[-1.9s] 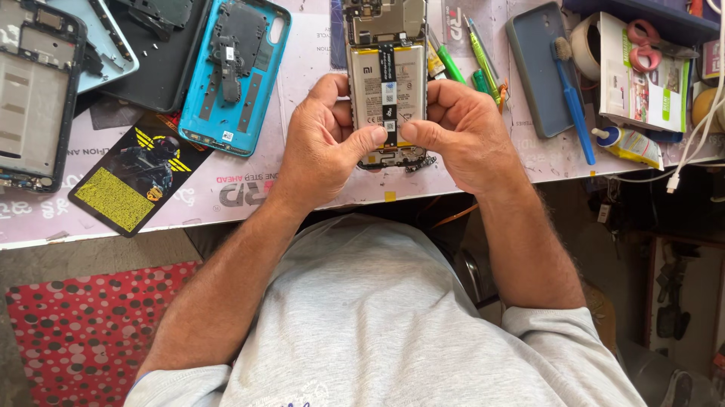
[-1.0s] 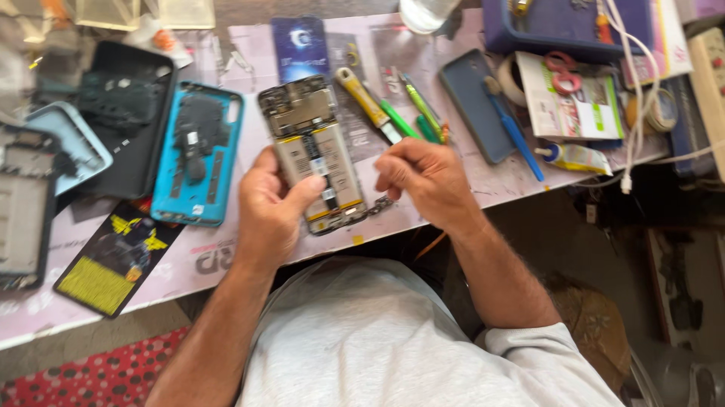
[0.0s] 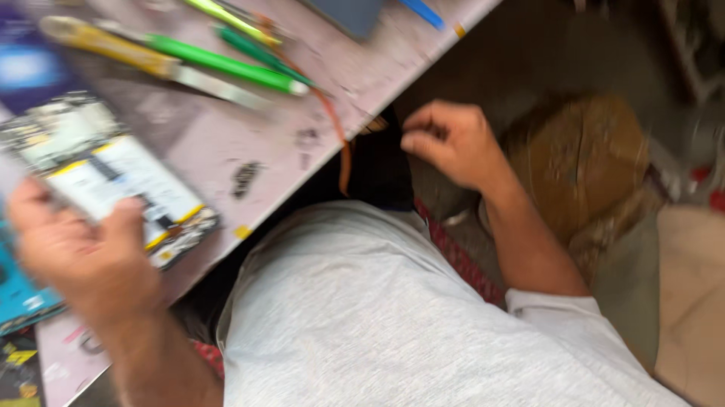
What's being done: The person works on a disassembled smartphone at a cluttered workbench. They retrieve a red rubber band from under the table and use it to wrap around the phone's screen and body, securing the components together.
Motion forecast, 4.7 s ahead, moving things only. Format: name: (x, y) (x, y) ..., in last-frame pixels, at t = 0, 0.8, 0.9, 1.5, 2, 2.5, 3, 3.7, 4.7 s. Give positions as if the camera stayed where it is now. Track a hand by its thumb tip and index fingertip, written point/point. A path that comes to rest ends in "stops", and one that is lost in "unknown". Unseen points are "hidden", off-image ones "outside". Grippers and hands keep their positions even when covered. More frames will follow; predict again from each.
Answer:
disassembled smartphone: (108, 187) (158, 190) (168, 197) (165, 185) (163, 175) stops
red and white plastic packet: hidden hidden hidden hidden hidden hidden hidden (519, 80) (436, 135)
left hand: (136, 207)/(63, 174) (173, 234)/(147, 210) (182, 233)/(159, 210) (282, 193)/(238, 153) (340, 150)/(250, 85) (366, 150)/(277, 98) (369, 158)/(278, 98) (431, 205)/(427, 186) (446, 139)/(443, 155)
right hand: (411, 142)/(413, 130) (406, 117)/(399, 119) (400, 113)/(396, 116) (445, 114)/(436, 112) outside outside outside (539, 86)/(546, 79) (482, 162)/(498, 163)

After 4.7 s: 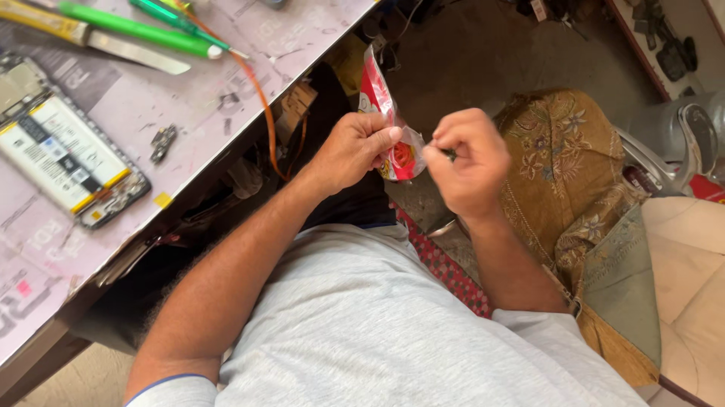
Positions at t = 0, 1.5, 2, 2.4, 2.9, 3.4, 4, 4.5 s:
red and white plastic packet: (387, 127) (385, 122) (390, 129) (375, 119) (376, 131) (373, 133) (369, 128) (387, 134)
left hand: (398, 131)/(398, 148) (390, 151)/(382, 147) (390, 153)/(387, 150) (390, 148)/(386, 146) (387, 143)/(384, 151) (380, 147)/(381, 153) (381, 150)/(381, 154) (391, 164)/(390, 164)
right hand: (429, 146)/(442, 144) (377, 157)/(369, 154) (378, 169)/(375, 167) (393, 172)/(387, 162) (398, 160)/(403, 151) (402, 153)/(411, 141) (386, 176)/(381, 168) (402, 190)/(399, 185)

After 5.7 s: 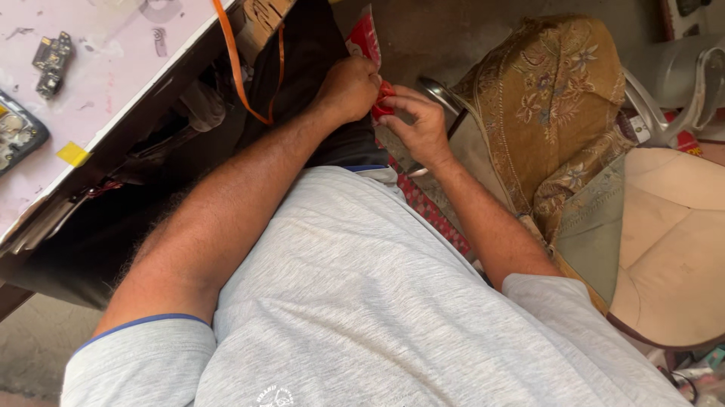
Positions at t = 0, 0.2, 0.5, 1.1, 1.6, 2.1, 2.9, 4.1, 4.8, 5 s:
red and white plastic packet: (369, 57) (366, 56) (367, 55) (366, 51) (366, 52) (365, 49) (370, 51) (373, 48) (408, 7) outside
red rubber band: hidden hidden hidden hidden hidden (384, 87) (403, 76) outside stops
red rubber band: hidden hidden hidden hidden hidden hidden (403, 76) outside stops
left hand: (377, 77)/(375, 85) (377, 75)/(376, 83) (375, 74)/(375, 90) (377, 72)/(376, 88) (373, 73)/(376, 87) (374, 73)/(377, 82) (376, 72)/(383, 83) (378, 50)/(387, 56) (405, 149)/(399, 129) (371, 185)/(362, 144)
right hand: (381, 123)/(384, 99) (377, 124)/(378, 100) (383, 114)/(385, 96) (385, 93)/(381, 86) (384, 97)/(389, 91) (394, 89)/(395, 81) (419, 74)/(421, 67) outside (389, 5)/(397, 6) outside

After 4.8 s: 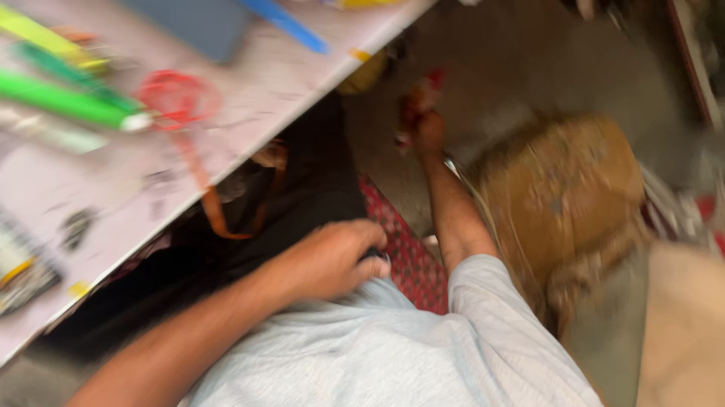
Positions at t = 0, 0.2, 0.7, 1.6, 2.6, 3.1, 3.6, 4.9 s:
disassembled smartphone: (20, 269) (20, 269) (20, 269) (20, 269) outside outside outside outside
red and white plastic packet: (419, 107) (386, 92) hidden hidden hidden hidden hidden hidden
red rubber band: (176, 98) (176, 98) (176, 98) (176, 98) (176, 98) (176, 98) (222, 76) hidden
left hand: (385, 269)/(383, 245) (328, 332)/(330, 283) outside (125, 294)/outside outside outside outside outside
right hand: (401, 106)/(410, 106) (369, 87)/(378, 76) (181, 153)/(172, 133) (31, 211)/outside outside (45, 175)/(44, 138) (235, 70)/(239, 59) outside

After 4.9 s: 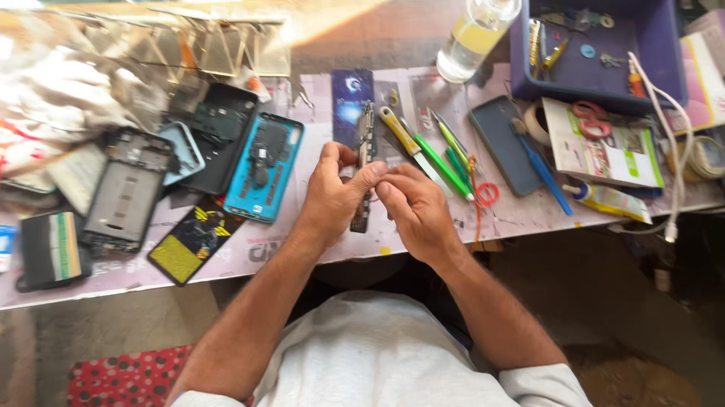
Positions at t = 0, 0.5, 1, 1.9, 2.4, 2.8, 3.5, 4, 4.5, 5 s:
disassembled smartphone: (364, 165) (306, 149) (243, 128) (279, 138) (331, 162) (339, 174) (340, 164) (344, 168) (342, 163) (343, 162)
red rubber band: hidden (366, 113) (357, 153) (394, 187) (413, 205) (394, 213) (350, 252) (354, 200) (360, 279) (356, 267)
left hand: (379, 164)/(356, 160) (274, 135)/(325, 121) (208, 105)/(203, 94) (236, 122)/(287, 87) (297, 146)/(354, 134) (325, 161)/(340, 156) (320, 157)/(359, 149) (325, 147)/(358, 153) (311, 141)/(356, 140) (314, 139)/(355, 145)
right hand: (383, 189)/(372, 187) (383, 106)/(375, 107) (356, 144)/(352, 157) (453, 182)/(440, 182) (421, 190)/(411, 180) (404, 205)/(397, 199) (355, 236)/(359, 236) (364, 192)/(363, 195) (366, 274)/(373, 268) (362, 262)/(365, 258)

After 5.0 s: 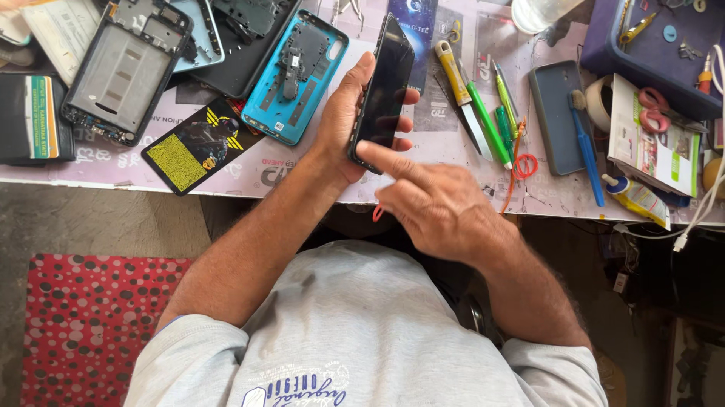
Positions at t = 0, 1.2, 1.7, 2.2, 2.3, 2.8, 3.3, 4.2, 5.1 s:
disassembled smartphone: (382, 94) (410, 106) (415, 132) (413, 134) (417, 149) (409, 147) (405, 148) (408, 170) (397, 121)
red rubber band: (378, 213) hidden (437, 140) (424, 148) (432, 152) (437, 149) (437, 146) (455, 142) (411, 117)
left hand: (358, 57)/(399, 78) (408, 103)/(401, 68) (429, 146)/(429, 132) (425, 143)/(427, 132) (421, 152)/(429, 141) (416, 151)/(426, 120) (415, 150)/(424, 126) (415, 176)/(429, 134) (409, 126)/(394, 73)
right hand: (386, 208)/(391, 204) (433, 148)/(421, 144) (446, 143)/(471, 116) (425, 163)/(425, 176) (446, 152)/(437, 166) (428, 151)/(428, 132) (423, 158)/(427, 132) (430, 171)/(464, 104) (405, 200)/(408, 184)

